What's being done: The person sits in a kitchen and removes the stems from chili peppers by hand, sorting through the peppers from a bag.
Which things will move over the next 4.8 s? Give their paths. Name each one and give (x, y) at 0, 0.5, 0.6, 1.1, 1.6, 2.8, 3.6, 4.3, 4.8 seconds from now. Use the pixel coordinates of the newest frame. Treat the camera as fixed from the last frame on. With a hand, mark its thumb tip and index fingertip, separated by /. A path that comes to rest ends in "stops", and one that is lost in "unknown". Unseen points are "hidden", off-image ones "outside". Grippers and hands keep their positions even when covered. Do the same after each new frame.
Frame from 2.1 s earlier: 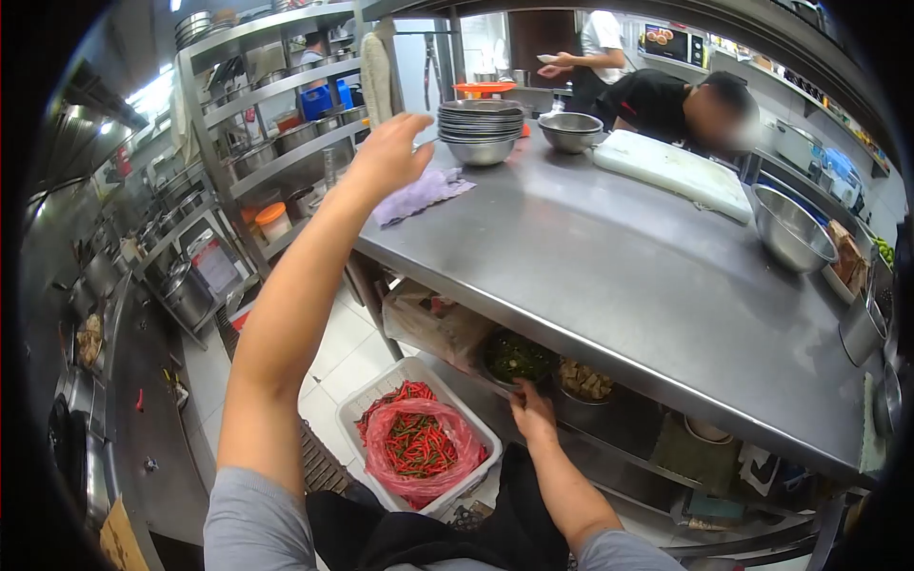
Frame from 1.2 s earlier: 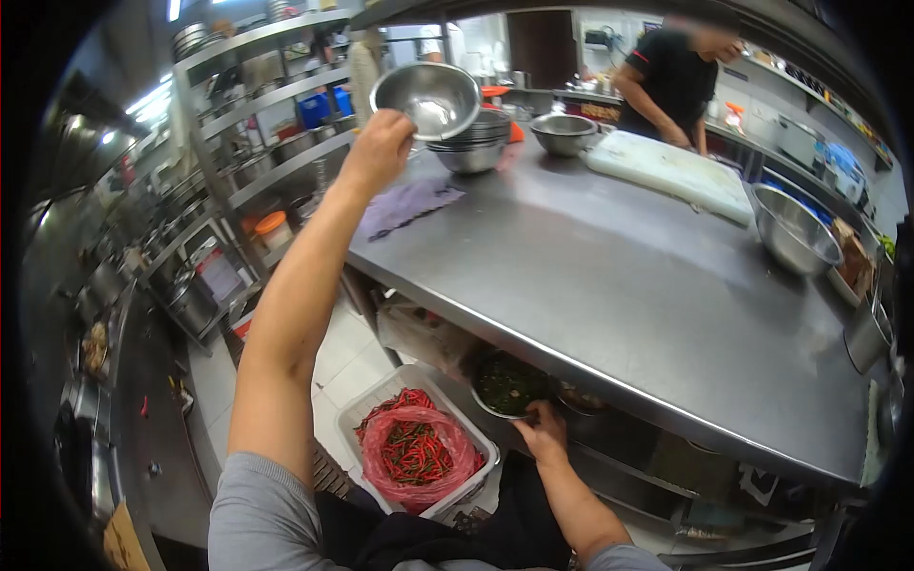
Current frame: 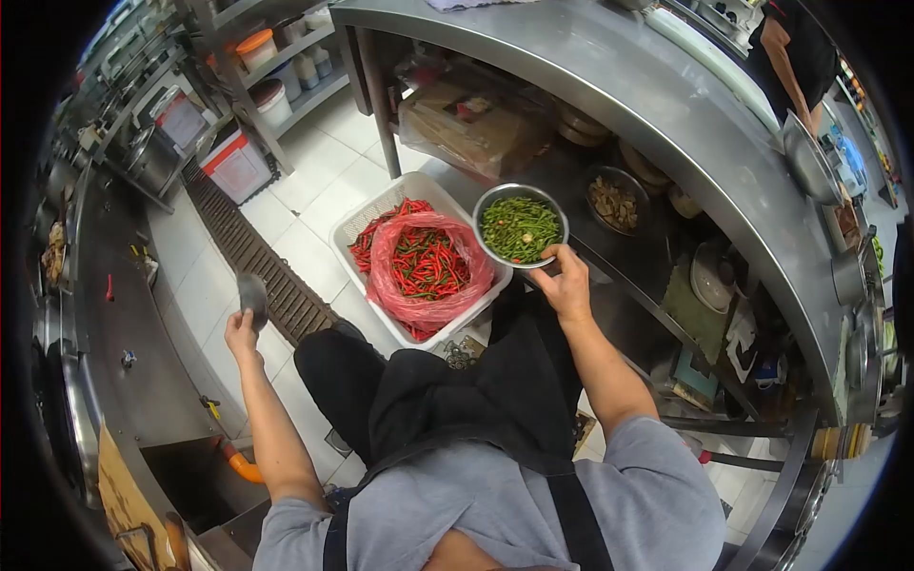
empty steel bowl: (253, 300) (463, 227) (487, 217) (364, 239) (316, 231) (523, 212) (554, 179) stops
steel bowl of green chili stems: (520, 226) (609, 271) (622, 278) (508, 199) outside hidden hidden hidden hidden
steel bowl of beige slices: (614, 201) (614, 201) (614, 201) (614, 201) hidden (619, 200) (635, 217) (619, 211) (619, 211)
left hand: (247, 305)/(247, 307) (442, 264)/(442, 254) (466, 253)/(468, 244) (362, 276)/(357, 267) (323, 258)/(317, 254) (492, 230)/(489, 222) (463, 230)/(471, 213) (386, 220)/(387, 210) (435, 254)/(438, 247)
right hand: (531, 264)/(547, 251) (604, 314)/(624, 308) (617, 319)/(634, 312) (526, 245)/(544, 230) outside (598, 243)/(613, 226) (626, 254)/(641, 238) (426, 255)/(431, 248) (432, 244)/(429, 242)

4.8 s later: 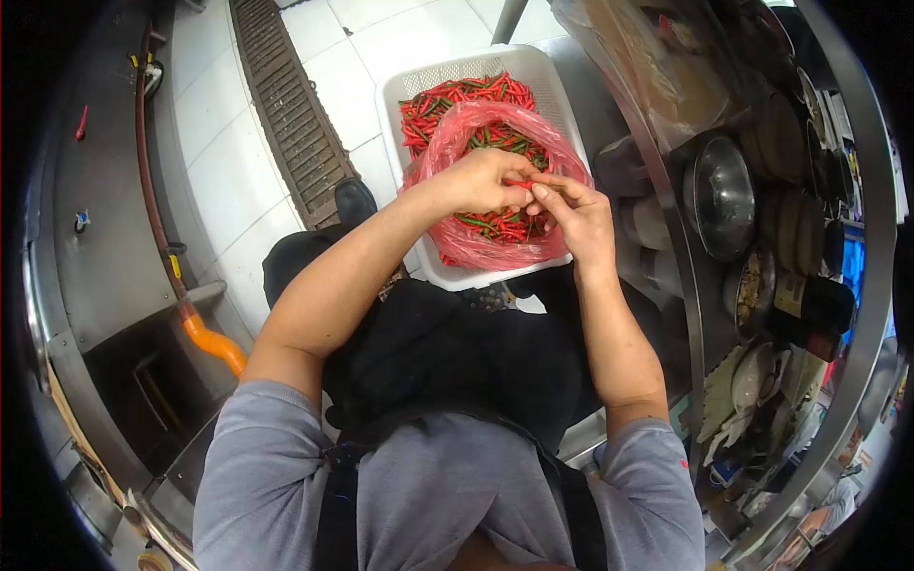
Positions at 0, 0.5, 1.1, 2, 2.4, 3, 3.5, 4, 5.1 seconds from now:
handful of chili peppers: (526, 187) (516, 196) (510, 166) (503, 192) (516, 180) (499, 182) (476, 153) (469, 146) hidden
left hand: (532, 194)/(536, 181) (514, 202)/(520, 189) (521, 156)/(517, 161) (520, 157)/(523, 164) (534, 166)/(538, 166) (526, 173)/(517, 182) (490, 114)/(493, 121) (484, 113)/(487, 117) (528, 172)/(520, 171)
right hand: (537, 183)/(532, 175) (535, 204)/(534, 195) (557, 177)/(547, 181) (527, 208)/(515, 198) (538, 193)/(528, 197) (516, 212)/(510, 202) (765, 202)/(777, 191) (514, 182)/(538, 188) (544, 190)/(538, 197)

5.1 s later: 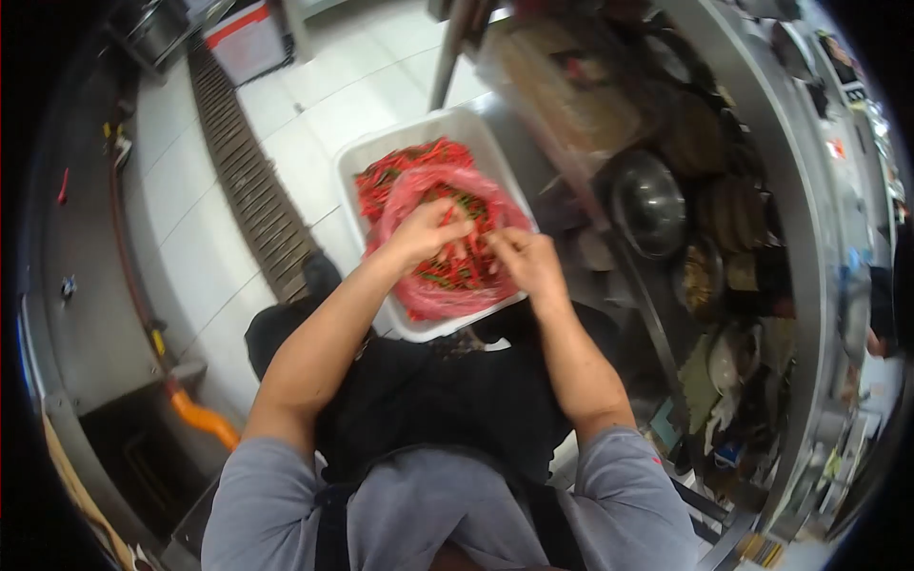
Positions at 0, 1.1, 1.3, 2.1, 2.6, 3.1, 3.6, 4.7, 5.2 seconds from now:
handful of chili peppers: hidden (473, 226) (461, 241) (466, 237) (424, 204) hidden hidden hidden hidden
left hand: (473, 221)/(466, 221) (467, 209)/(468, 210) (468, 214)/(470, 216) (476, 218)/(473, 225) (446, 185)/(444, 193) (406, 152)/(404, 133) (385, 189)/(389, 169) (454, 230)/(456, 222) (450, 215)/(453, 212)
right hand: (489, 234)/(485, 241) (490, 236)/(480, 234) (481, 247)/(471, 244) (478, 246)/(472, 249) (458, 265)/(454, 256) (573, 232)/(572, 225) (601, 205)/(603, 193) (457, 237)/(457, 238) (473, 235)/(474, 214)

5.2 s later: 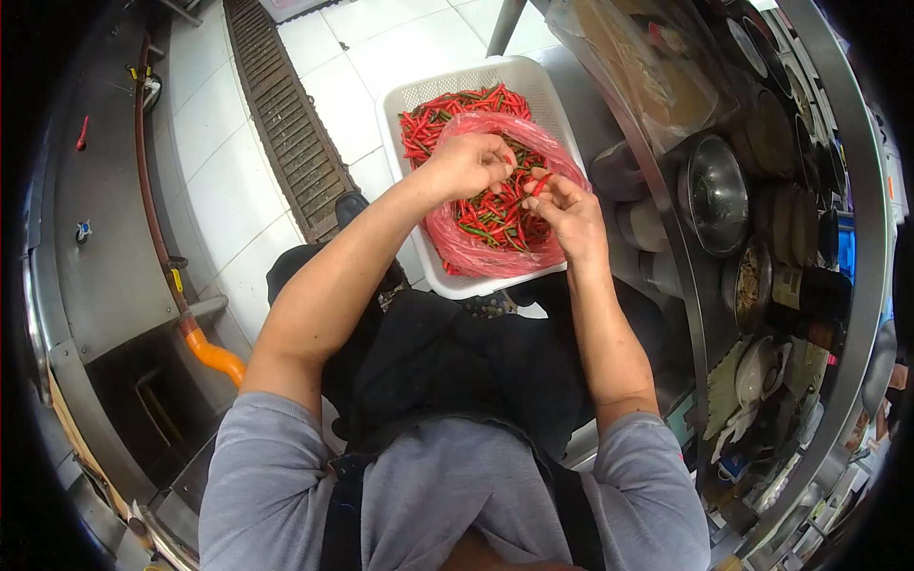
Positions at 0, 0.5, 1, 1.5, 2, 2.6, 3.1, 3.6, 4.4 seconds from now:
handful of chili peppers: (536, 184) (526, 184) (524, 176) (514, 174) (509, 162) (494, 165) hidden hidden hidden
left hand: (507, 168)/(510, 166) (519, 184)/(520, 179) (526, 166)/(526, 160) (519, 161)/(518, 160) (517, 154)/(514, 148) (507, 144)/(510, 140) (437, 93)/(447, 78) (432, 111)/(445, 90) (442, 119)/(459, 104)
right hand: (529, 194)/(532, 171) (519, 196)/(519, 184) (531, 189)/(527, 184) (532, 186)/(525, 183) (527, 189)/(521, 189) (511, 201)/(506, 193) (739, 200)/(743, 193) (595, 175)/(596, 157) (468, 191)/(470, 182)

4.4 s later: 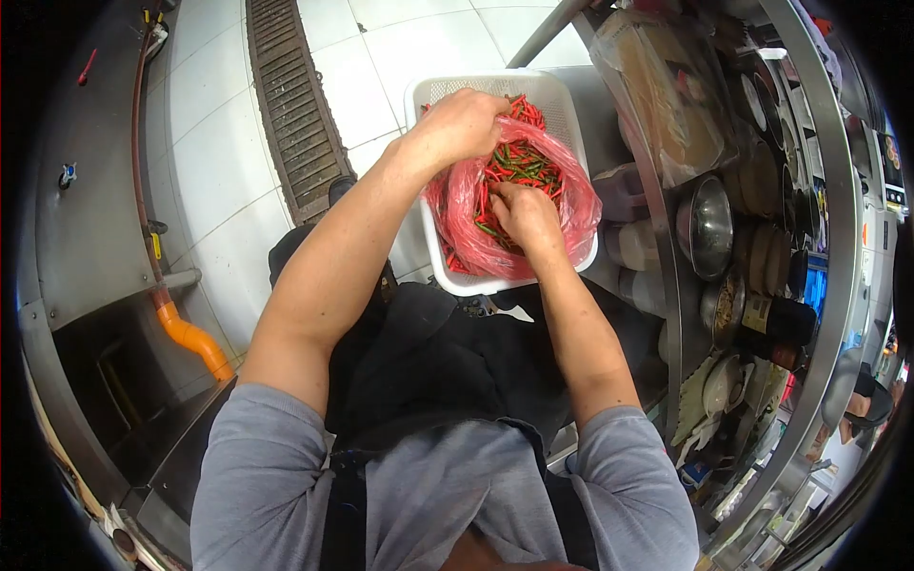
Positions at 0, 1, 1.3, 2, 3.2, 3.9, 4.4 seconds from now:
handful of chili peppers: hidden (548, 201) (559, 195) (555, 204) (546, 186) (503, 141) (502, 120)
left hand: (490, 119)/(506, 109) (525, 200)/(529, 178) (544, 196)/(547, 186) (548, 200)/(547, 199) (563, 169)/(556, 178) (530, 120)/(526, 126) (522, 118)/(521, 122)
right hand: (494, 192)/(495, 184) (563, 212)/(563, 217) (571, 209)/(568, 212) (561, 218)/(552, 214) (570, 227)/(570, 211) (544, 197)/(553, 185) (528, 183)/(534, 171)

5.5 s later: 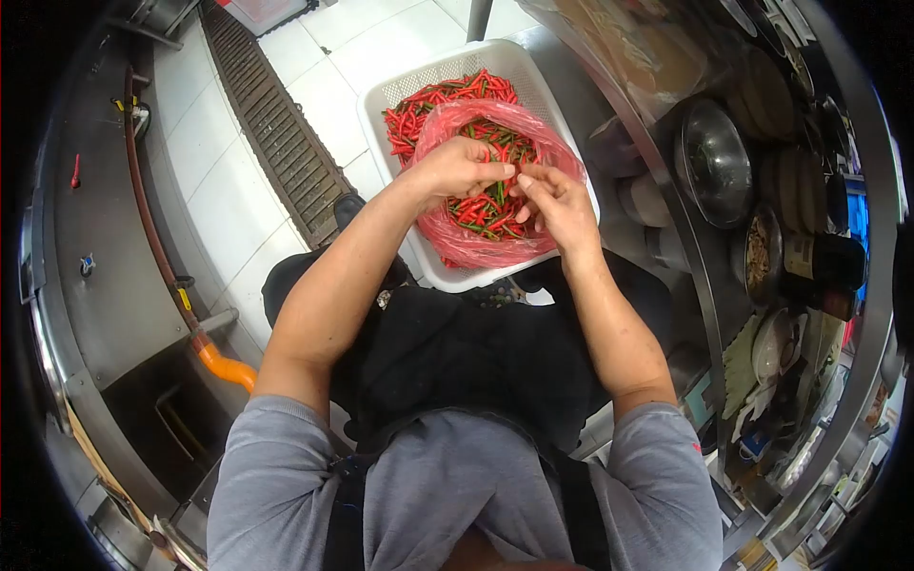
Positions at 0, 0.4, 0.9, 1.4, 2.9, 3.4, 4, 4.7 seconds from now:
handful of chili peppers: (507, 174) (488, 174) (487, 169) (501, 160) (520, 169) (514, 170) (502, 152) (504, 160)
left hand: (511, 167)/(497, 177) (507, 153)/(509, 168) (505, 147)/(500, 157) (504, 148)/(494, 156) (518, 188)/(510, 177) (504, 181)/(494, 171) (509, 149)/(505, 147) (513, 153)/(520, 155)
right hand: (520, 178)/(522, 166) (505, 192)/(506, 189) (513, 184)/(509, 187) (534, 171)/(532, 175) (529, 174)/(526, 171) (533, 171)/(529, 169) (523, 179)/(522, 174) (528, 186)/(521, 180)

